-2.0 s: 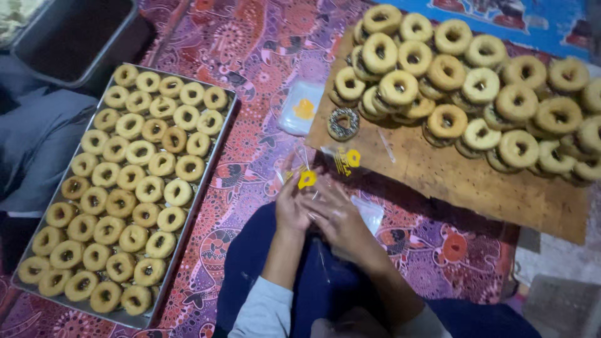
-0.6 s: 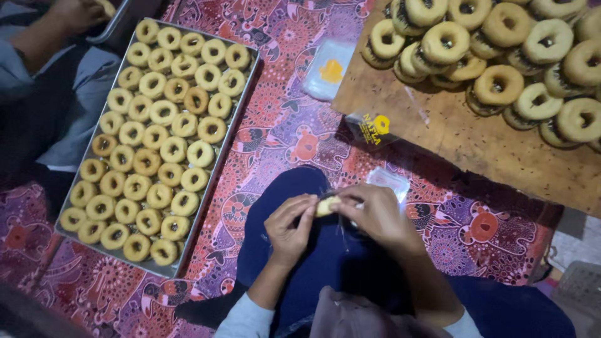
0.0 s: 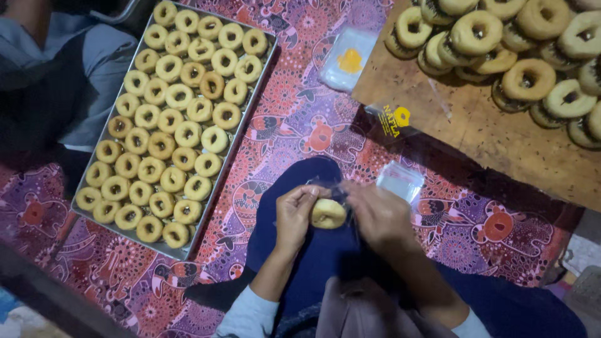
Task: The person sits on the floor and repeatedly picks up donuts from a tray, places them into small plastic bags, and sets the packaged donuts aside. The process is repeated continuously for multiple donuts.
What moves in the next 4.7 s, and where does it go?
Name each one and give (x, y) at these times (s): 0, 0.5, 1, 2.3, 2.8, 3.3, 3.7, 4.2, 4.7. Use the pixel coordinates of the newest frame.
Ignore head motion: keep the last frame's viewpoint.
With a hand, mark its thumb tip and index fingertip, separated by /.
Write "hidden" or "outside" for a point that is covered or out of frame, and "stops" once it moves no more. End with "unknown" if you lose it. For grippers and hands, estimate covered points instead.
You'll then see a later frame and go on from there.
chocolate sprinkle donut: (328, 214) (330, 221) (329, 221) (332, 229) (335, 210) (325, 223) (323, 224) (337, 199) (426, 226)
clear plastic bag with yellow logo: (328, 208) (328, 216) (327, 213) (330, 227) (334, 204) (323, 217) (321, 218) (336, 197) (425, 226)
left hand: (313, 193)/(321, 192) (323, 200)/(330, 198) (305, 198)/(303, 186) (323, 204)/(329, 204) (307, 202)/(304, 183) (288, 214)/(298, 198) (299, 206)/(308, 205) (331, 204)/(328, 210) (419, 89)/(416, 79)
right hand: (343, 207)/(342, 196) (335, 197)/(329, 169) (329, 217)/(326, 201) (340, 199)/(337, 185) (342, 227)/(346, 199) (318, 243)/(332, 210) (337, 206)/(330, 200) (359, 204)/(359, 201) (443, 195)/(452, 185)

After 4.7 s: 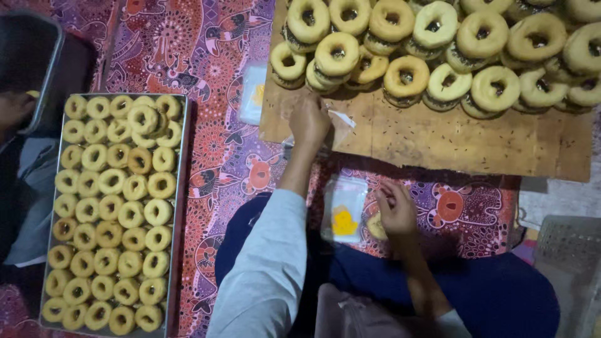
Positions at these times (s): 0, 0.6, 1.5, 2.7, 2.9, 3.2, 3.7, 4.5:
clear plastic bag with yellow logo: (308, 146) (323, 147) (322, 147) (272, 130) (279, 149) (293, 158) (265, 219) (262, 261)
chocolate sprinkle donut: (336, 54) (336, 54) (336, 54) (303, 153) (292, 157) (299, 159) (265, 219) (263, 262)
left hand: (323, 105)/(317, 97) (318, 136)/(311, 121) (318, 148)/(317, 141) (244, 129)/(260, 113) (256, 139)/(275, 117) (321, 191)/(287, 173) (291, 248)/(281, 233) (250, 258)/(251, 248)
right hand: (380, 193)/(385, 180) (340, 142)/(337, 134) (345, 169)/(339, 149) (311, 178)/(325, 138) (304, 177)/(313, 141) (315, 180)/(321, 144) (298, 225)/(287, 201) (270, 233)/(262, 219)

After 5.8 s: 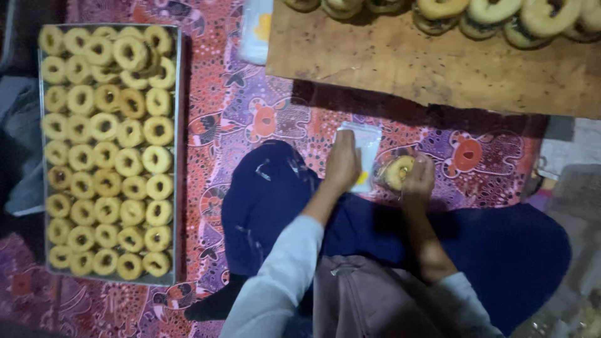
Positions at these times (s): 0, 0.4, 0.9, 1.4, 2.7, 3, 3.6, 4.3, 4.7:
clear plastic bag with yellow logo: (398, 173) (384, 180) stops
chocolate sprinkle donut: (401, 173) (384, 180) stops
chocolate sprinkle donut: outside outside outside outside (274, 212) (269, 213) (273, 212) (278, 208) (284, 211)
clear plastic bag with yellow logo: (359, 156) (355, 157) (357, 126) (265, 73) (264, 210) (260, 204) (263, 212) (269, 209) (273, 204)
left hand: (353, 153)/(350, 144) (358, 156)/(355, 146) (355, 145)/(349, 132) (244, 67)/(251, 63) (258, 191)/(260, 189) (256, 191)/(263, 189) (261, 188)/(267, 181) (269, 191)/(270, 181) (253, 202)/(243, 190)
right hand: (408, 161)/(406, 154) (370, 145)/(374, 137) (358, 152)/(358, 120) (332, 18)/outside (277, 195)/(284, 190) (273, 200)/(275, 173) (269, 198)/(255, 184) (281, 192)/(268, 170) (286, 205)/(278, 187)

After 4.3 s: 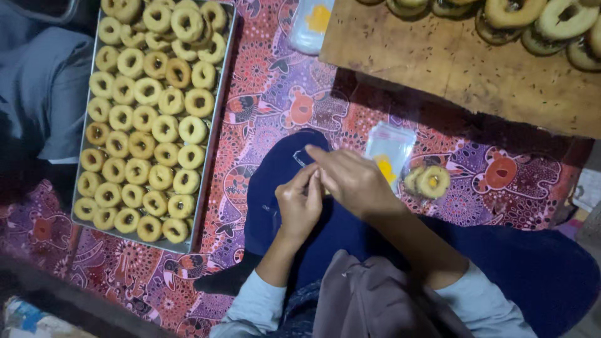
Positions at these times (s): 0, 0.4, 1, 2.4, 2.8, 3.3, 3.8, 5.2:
chocolate sprinkle donut: (415, 181) (415, 181) (415, 181) (543, 238) outside hidden hidden hidden
clear plastic bag with yellow logo: (413, 181) (413, 181) (413, 181) (542, 238) outside hidden hidden hidden
clear plastic bag with yellow logo: (432, 182) (432, 182) (432, 182) (561, 240) outside hidden hidden hidden
chocolate sprinkle donut: (432, 182) (432, 182) (432, 182) (561, 240) outside hidden hidden hidden
chocolate sprinkle donut: (324, 188) (322, 194) (324, 194) (556, 235) outside hidden hidden hidden
clear plastic bag with yellow logo: (323, 185) (317, 184) (318, 185) (527, 226) outside hidden hidden hidden
clear plastic bag with yellow logo: (388, 156) (388, 156) (388, 156) (388, 156) (389, 153) (419, 158) (437, 92) (357, 90)
left hand: (313, 170)/(316, 161) (297, 179)/(288, 166) (298, 185)/(296, 198) (470, 204)/(467, 205) (390, 147)/(390, 139) (439, 168)/(448, 154) (432, 127)/(436, 99) (340, 53)/(337, 42)
right hand: (327, 173)/(319, 149) (324, 189)/(317, 170) (341, 188)/(341, 192) (525, 221)/(549, 201) outside (448, 159)/(452, 147) (435, 128)/(443, 97) (377, 126)/(393, 91)

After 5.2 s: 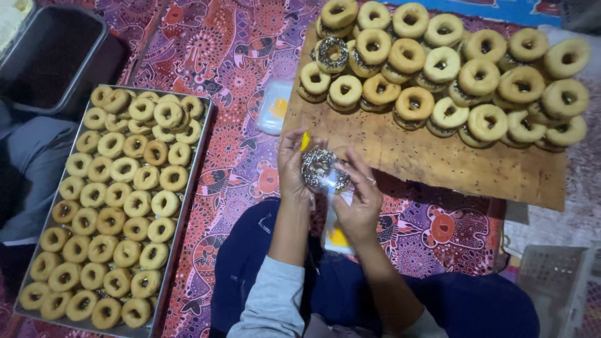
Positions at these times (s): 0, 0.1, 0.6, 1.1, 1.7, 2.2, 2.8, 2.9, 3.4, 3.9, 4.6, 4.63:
chocolate sprinkle donut: (324, 171) (332, 169) (343, 170) (334, 211) (297, 242) (301, 221) (330, 249) (335, 253) (285, 264) (293, 258) (307, 240) (307, 235)
clear plastic bag with yellow logo: (317, 164) (324, 164) (343, 171) (334, 212) (296, 238) (301, 219) (327, 232) (337, 252) (290, 248) (294, 251) (307, 234) (307, 229)
left hand: (303, 138)/(300, 130) (305, 140)/(303, 133) (358, 199)/(333, 176) (360, 264)/(353, 236) (290, 224)/(295, 219) (291, 215)/(295, 209) (325, 235)/(319, 207) (329, 251)/(328, 226) (282, 236)/(286, 236) (280, 239)/(285, 234) (289, 232)/(293, 232) (286, 232)/(289, 232)
right hand: (333, 190)/(341, 164) (340, 192)/(346, 165) (359, 192)/(362, 164) (353, 230)/(353, 203) (302, 232)/(294, 219) (317, 217)/(312, 203) (332, 228)/(333, 222) (327, 243)/(325, 232) (312, 223)/(310, 214) (307, 213)/(306, 203) (325, 224)/(310, 221) (325, 224)/(311, 222)

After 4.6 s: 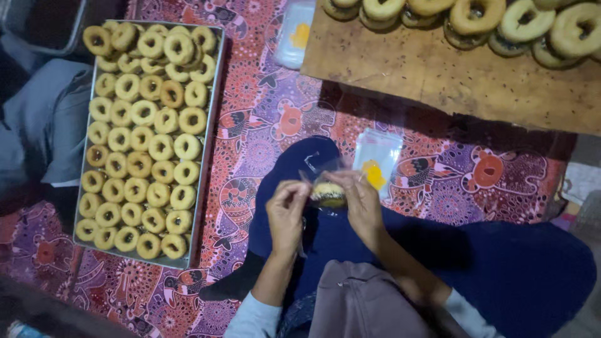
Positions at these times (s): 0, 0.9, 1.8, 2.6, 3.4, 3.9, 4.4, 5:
chocolate sprinkle donut: (329, 195) (326, 187) hidden (390, 183) stops
clear plastic bag with yellow logo: (328, 190) (326, 187) hidden (390, 183) stops
chocolate sprinkle donut: outside outside outside outside (220, 92) (195, 186) (196, 210) (202, 207)
clear plastic bag with yellow logo: (376, 162) (376, 162) (382, 155) (271, 93) (282, 101) (274, 182) (268, 202) (271, 203)
left hand: (305, 192)/(309, 193) (318, 202)/(316, 205) (377, 159)/(374, 147) (270, 81)/(264, 74) (268, 106)/(288, 86) (273, 183)/(273, 177) stops
right hand: (348, 184)/(332, 181) (352, 188)/(354, 179) (386, 151)/(392, 143) (347, 46)/(367, 26) (298, 129)/(299, 85) (294, 178)/(293, 166) (277, 193)/(264, 180) (283, 194)/(271, 179)

